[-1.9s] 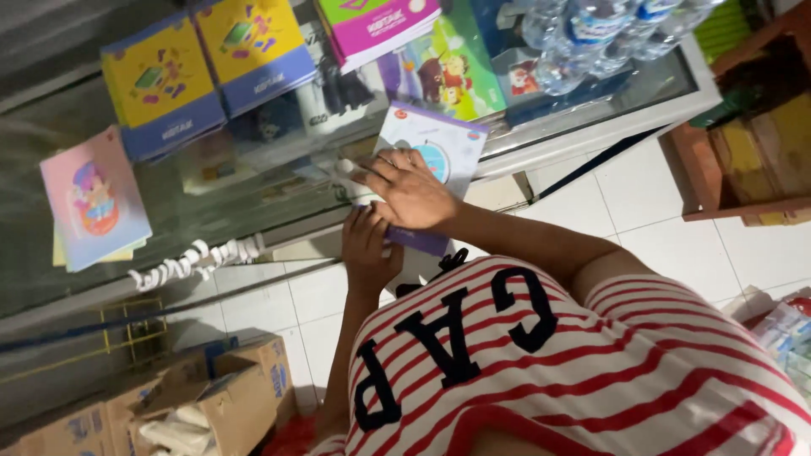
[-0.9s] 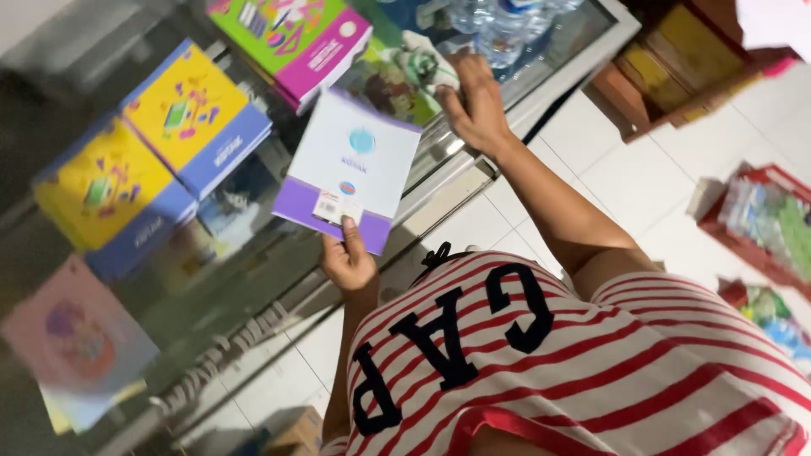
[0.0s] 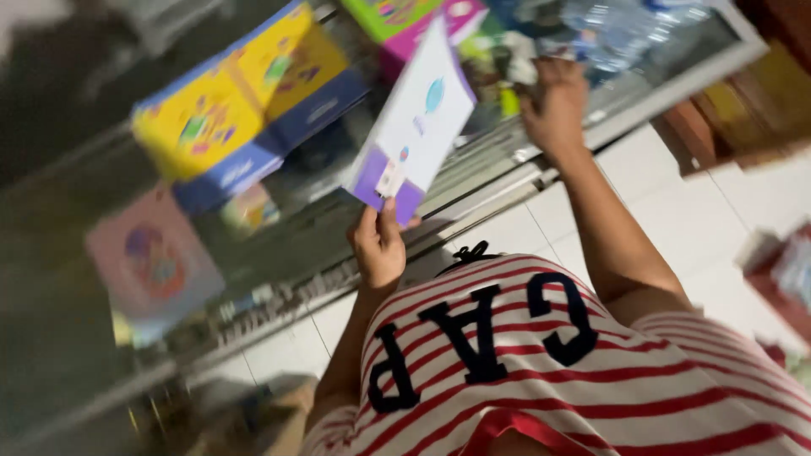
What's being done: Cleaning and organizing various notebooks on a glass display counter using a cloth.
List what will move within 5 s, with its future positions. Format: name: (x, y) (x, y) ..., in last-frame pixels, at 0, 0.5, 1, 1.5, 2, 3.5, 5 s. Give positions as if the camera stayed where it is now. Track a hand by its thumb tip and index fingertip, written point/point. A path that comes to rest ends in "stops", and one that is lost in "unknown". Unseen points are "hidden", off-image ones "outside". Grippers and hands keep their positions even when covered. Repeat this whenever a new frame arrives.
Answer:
white cloth with green stripes: (513, 57) (480, 52) (477, 50) (461, 53) (390, 134) hidden (482, 16)
white and purple globe notebook: (412, 124) (156, 118) (183, 138) (183, 138) (183, 138) (183, 138) hidden
yellow and blue notebook: (294, 73) (294, 73) (275, 62) (271, 76) (442, 170) (453, 102) (187, 88)
left hand: (390, 208)/(391, 190) (148, 167)/(128, 136) (287, 117)/(240, 90) (297, 117)/(282, 104) (420, 223)/(420, 204) (409, 169)/(408, 162) (214, 149)/(208, 131)
right hand: (519, 96)/(528, 65) (493, 80)/(500, 60) (489, 80)/(493, 51) (479, 74)/(477, 48) (420, 149)/(408, 116) unknown

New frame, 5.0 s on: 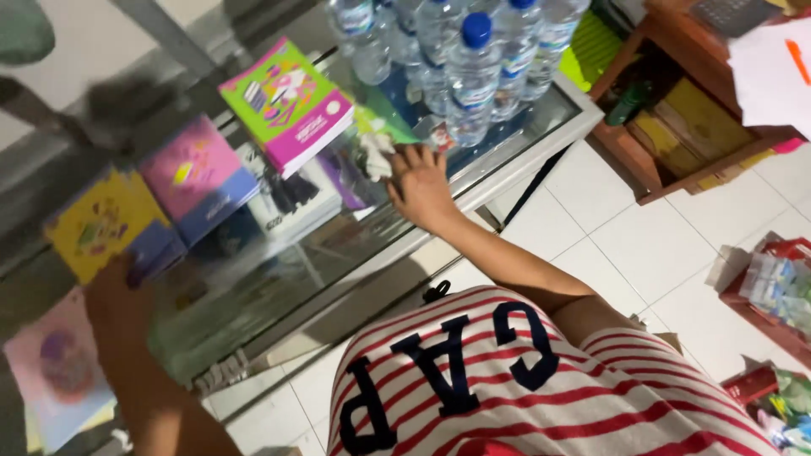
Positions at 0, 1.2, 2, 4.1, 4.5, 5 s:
white cloth with green stripes: (375, 152) (345, 176) (343, 179) (325, 232) (323, 232) (289, 232)
yellow and blue notebook: (112, 231) (84, 255) hidden hidden hidden hidden
pink and blue notebook: (199, 175) (320, 227) (340, 238) (45, 349) stops
light blue notebook: hidden (183, 219) (183, 219) (229, 245) (297, 265) (331, 283)
left hand: (139, 281)/(134, 263) (317, 300)/(312, 284) (334, 295)/(334, 283) (195, 257)/(193, 260) (332, 332)/(324, 313) (322, 363)/(328, 340)
right hand: (383, 182)/(384, 152) (372, 180)/(370, 166) (386, 163)/(388, 148) (377, 203)/(374, 177) (374, 204)/(371, 191) (338, 218)/(332, 199)

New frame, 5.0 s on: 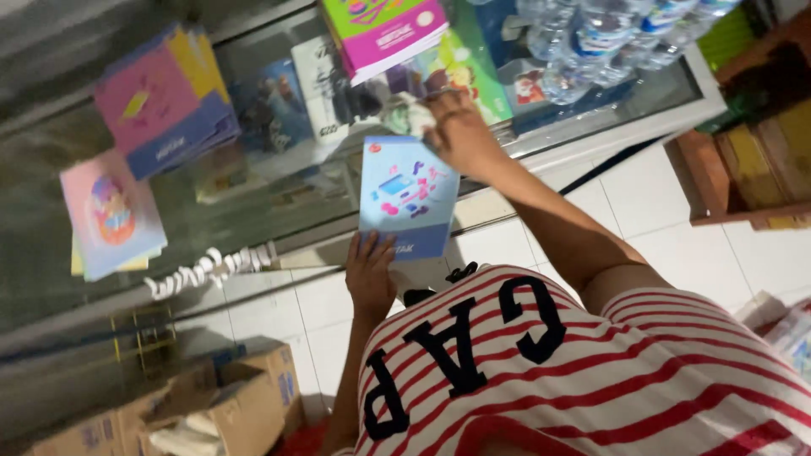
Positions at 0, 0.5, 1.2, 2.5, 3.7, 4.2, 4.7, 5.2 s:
white cloth with green stripes: (405, 117) (392, 176) (593, 68) (599, 74) stops
light blue notebook: (408, 196) (449, 144) (222, 109) (247, 52) (342, 82) (406, 136) (541, 155) (612, 201)
left hand: (385, 269)/(394, 250) (402, 217)/(386, 207) (209, 150)/(204, 130) (257, 100)/(212, 102) (196, 141)/(152, 135) (405, 211)/(401, 219) (514, 244)/(509, 245) (567, 249)/(542, 260)
right hand: (427, 135)/(426, 115) (401, 188)/(385, 173) (533, 76)/(531, 35) (294, 77)/(308, 47) (388, 90)/(381, 72) (464, 160)/(456, 132) (599, 190)/(614, 200) (648, 224)/(662, 228)

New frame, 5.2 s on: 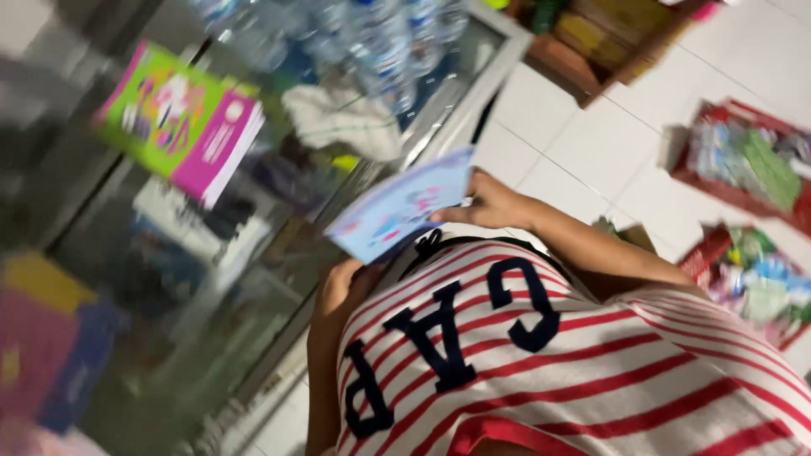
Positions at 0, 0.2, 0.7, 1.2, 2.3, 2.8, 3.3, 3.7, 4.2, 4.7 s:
pink and blue notebook: (44, 361) (44, 361) (44, 361) (44, 361) (44, 361) (44, 361) (44, 361) (44, 361) (44, 361) outside
light blue notebook: (403, 205) (359, 270) (307, 335) (261, 362) (152, 301) outside outside outside outside outside
left hand: (387, 267)/(379, 283) (362, 278)/(370, 255) (366, 311)/(356, 299) (349, 334)/(341, 322) (278, 318)/(271, 317) (158, 299)/(135, 308) (164, 250)/(137, 262) (157, 242)/(133, 254) (219, 287)/(196, 295) outside
right hand: (428, 219)/(442, 215) (419, 234)/(411, 227) (381, 290)/(360, 282) (325, 317)/(318, 309) (278, 283)/(280, 269) (189, 266)/(186, 236) (207, 257)/(191, 220) (212, 258)/(186, 217) (270, 319)/(270, 317) (112, 294)/(112, 282)

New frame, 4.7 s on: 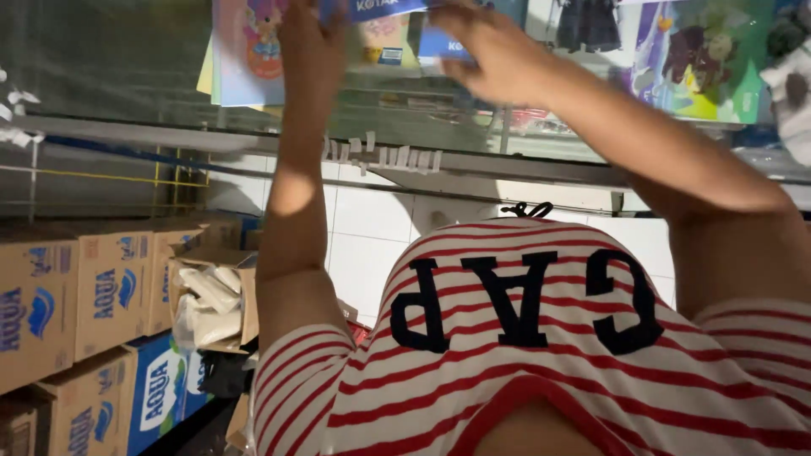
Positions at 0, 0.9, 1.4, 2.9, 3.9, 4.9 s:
yellow and blue notebook: hidden hidden hidden outside outside (356, 99)
pink and blue notebook: (378, 8) (321, 232) (374, 226) (445, 10) (430, 24) hidden
left hand: (335, 20)/(334, 15) (316, 255)/(326, 254) (363, 257)/(375, 264) (412, 56)/(401, 28) unknown
right hand: (443, 71)/(446, 60) (393, 225)/(391, 224) (406, 243)/(407, 239) (433, 112)/(466, 54) outside (397, 118)/(404, 88)

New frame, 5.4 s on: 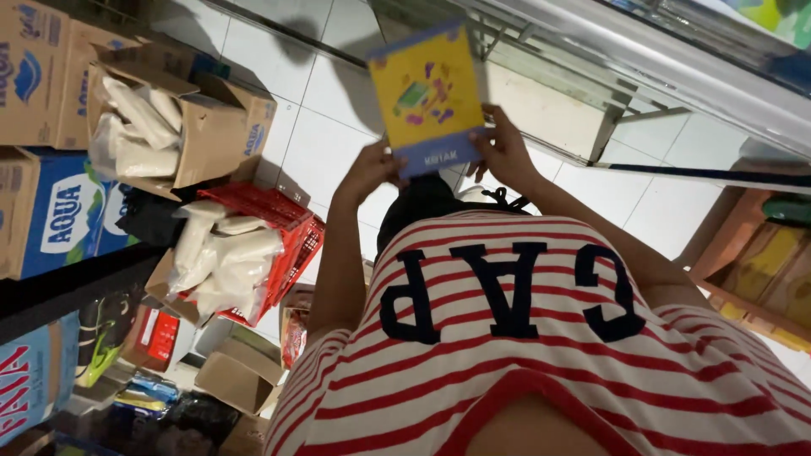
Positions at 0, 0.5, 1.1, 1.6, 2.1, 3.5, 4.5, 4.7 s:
white and purple globe notebook: hidden hidden outside outside outside outside (374, 31) (361, 96)
yellow and blue notebook: (428, 101) outside outside outside outside hidden hidden hidden
left hand: (406, 159)/(402, 142) (374, 31)/(372, 15) outside outside outside outside (319, 60)/(317, 74) (335, 133)/(346, 117)
right hand: (470, 134)/(473, 106) (446, 57)/(454, 37) outside outside (434, 3)/outside outside (438, 64)/(447, 36) (411, 122)/(406, 113)

